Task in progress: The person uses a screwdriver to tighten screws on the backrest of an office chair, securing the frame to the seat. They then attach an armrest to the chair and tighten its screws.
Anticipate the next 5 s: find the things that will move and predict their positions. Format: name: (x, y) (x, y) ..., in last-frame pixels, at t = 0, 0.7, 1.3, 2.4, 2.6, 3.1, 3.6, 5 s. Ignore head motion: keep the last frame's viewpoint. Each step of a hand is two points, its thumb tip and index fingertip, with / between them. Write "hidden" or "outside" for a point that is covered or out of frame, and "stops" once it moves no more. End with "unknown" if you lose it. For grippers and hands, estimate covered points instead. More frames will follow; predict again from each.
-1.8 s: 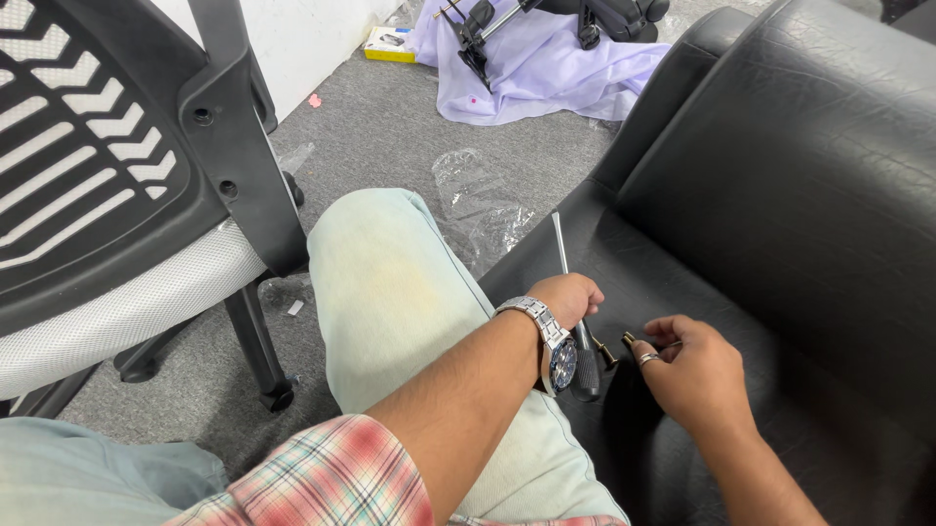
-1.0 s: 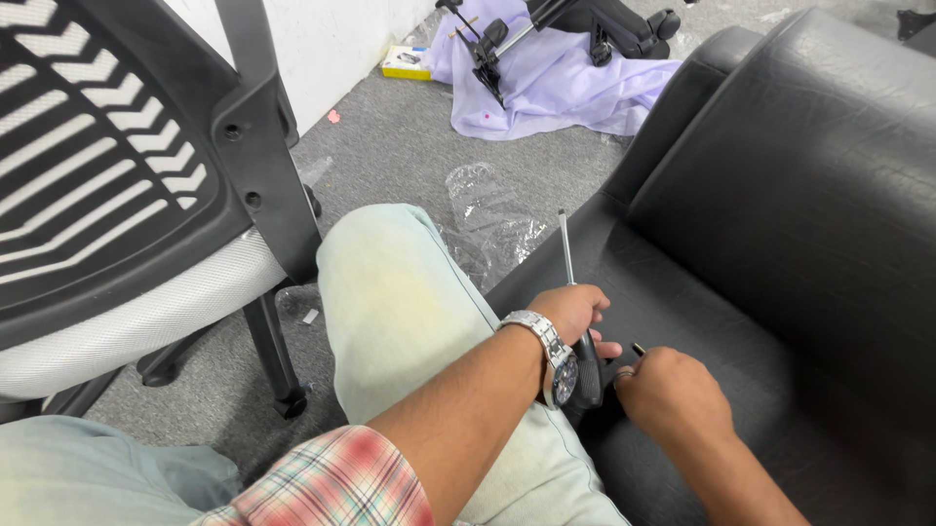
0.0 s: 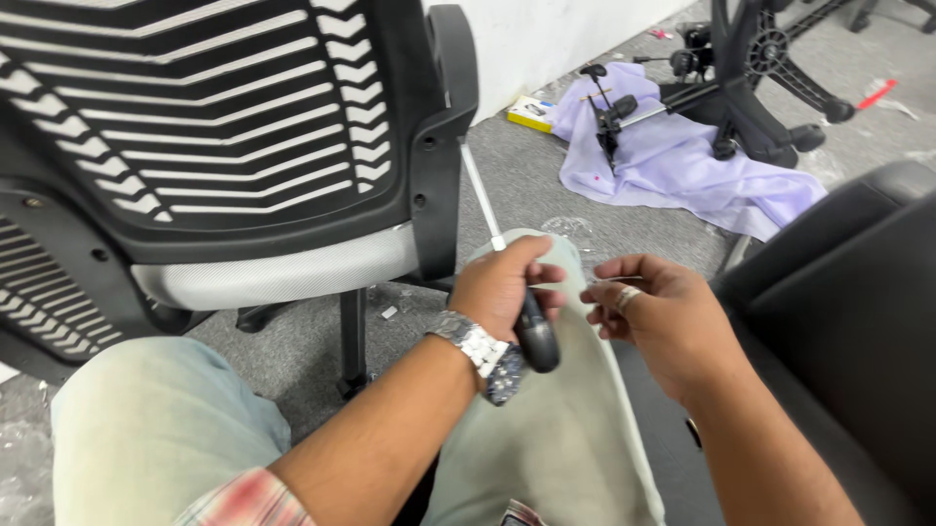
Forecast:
black-handled screwdriver: (505, 256) (378, 265) (335, 260) (303, 276) (331, 255) (335, 232) (318, 238) (331, 241)
brass screw: (614, 279) (511, 208) (440, 159) hidden hidden hidden (370, 242) hidden
left hand: (542, 237)/(534, 263) (396, 237)/(402, 256) (344, 213)/(364, 245) (327, 243)/(331, 272) (360, 233)/(350, 244) (385, 228)/(369, 202) (374, 251)/(360, 243) (364, 248)/(362, 227)
right hand: (604, 286)/(598, 276) (467, 184)/(465, 177) (440, 165)/(445, 160) (443, 170)/(446, 107) (425, 181)/(432, 109) (387, 218)/(422, 165) (363, 197)/(409, 198) (367, 175)/(399, 173)

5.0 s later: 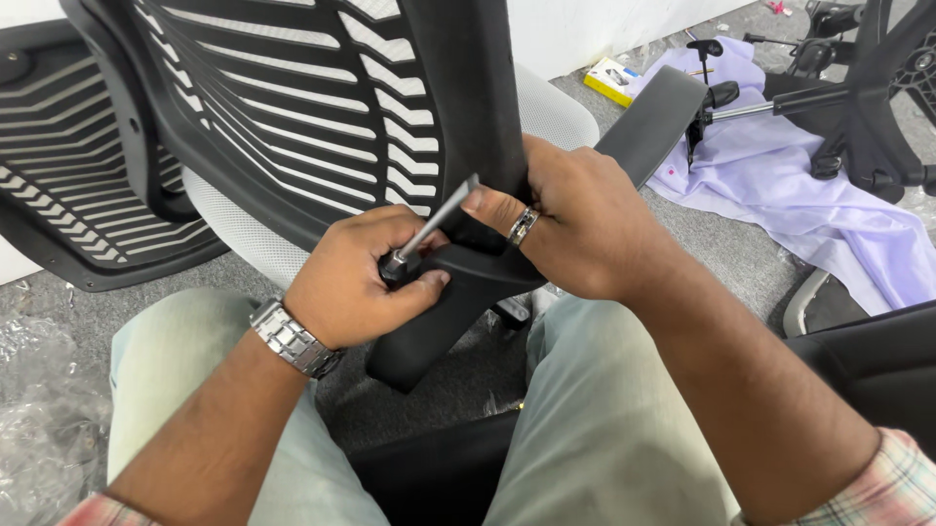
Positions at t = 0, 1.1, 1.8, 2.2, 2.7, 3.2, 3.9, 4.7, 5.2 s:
black-handled screwdriver: (398, 263) (392, 258) (393, 237) (391, 239) (408, 246) (451, 239) (442, 269) (524, 374) (535, 393)
brass screw: hidden hidden hidden (452, 260) (472, 266) (519, 247) (509, 254) stops
office chair with black slatted back and grey seat: (307, 153) (304, 158) (297, 153) (287, 150) (287, 168) (310, 165) (287, 169) stops
left hand: (438, 280)/(438, 248) (448, 260)/(439, 230) (451, 259)/(435, 241) (445, 261)/(431, 242) (464, 267)/(445, 248) (512, 247)/(486, 230) (461, 218)/(477, 252) (502, 284)/(535, 320) (460, 308)/(466, 323)
right hand: (468, 198)/(504, 191) (470, 171)/(480, 183) (480, 185)/(483, 176) (476, 191)/(501, 172) (510, 192)/(493, 157) (566, 164)/(539, 146) (671, 230)/(639, 231) (536, 448)/(511, 459) (531, 451)/(536, 452)

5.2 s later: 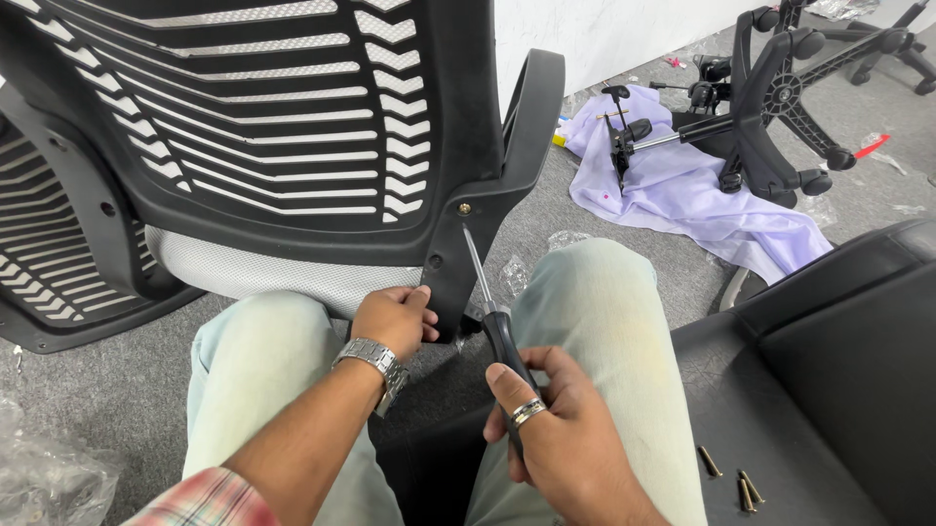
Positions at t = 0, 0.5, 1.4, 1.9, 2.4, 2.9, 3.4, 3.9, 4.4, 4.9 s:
black-handled screwdriver: (494, 321) (523, 289) (511, 257) (512, 257) (508, 256) (518, 255) (521, 251) stops
brass screw: (464, 207) (464, 207) (464, 207) (464, 207) (491, 181) (490, 185) (500, 184) (491, 182) stops
office chair with black slatted back and grey seat: (281, 168) (294, 176) (305, 189) stops
left hand: (428, 290)/(435, 306) (456, 271)/(463, 287) (459, 230)/(463, 252) (496, 209)/(523, 228) (496, 208)/(522, 224) (502, 205)/(522, 222) (509, 206)/(525, 225) stops
right hand: (496, 361)/(502, 373) (531, 315)/(528, 329) (519, 277)/(510, 299) (516, 276)/(513, 299) (518, 278)/(504, 298) (550, 268)/(513, 278) (544, 262)/(520, 271) (516, 282)/(536, 280) (554, 257)/(536, 267) (535, 264)/(528, 264)

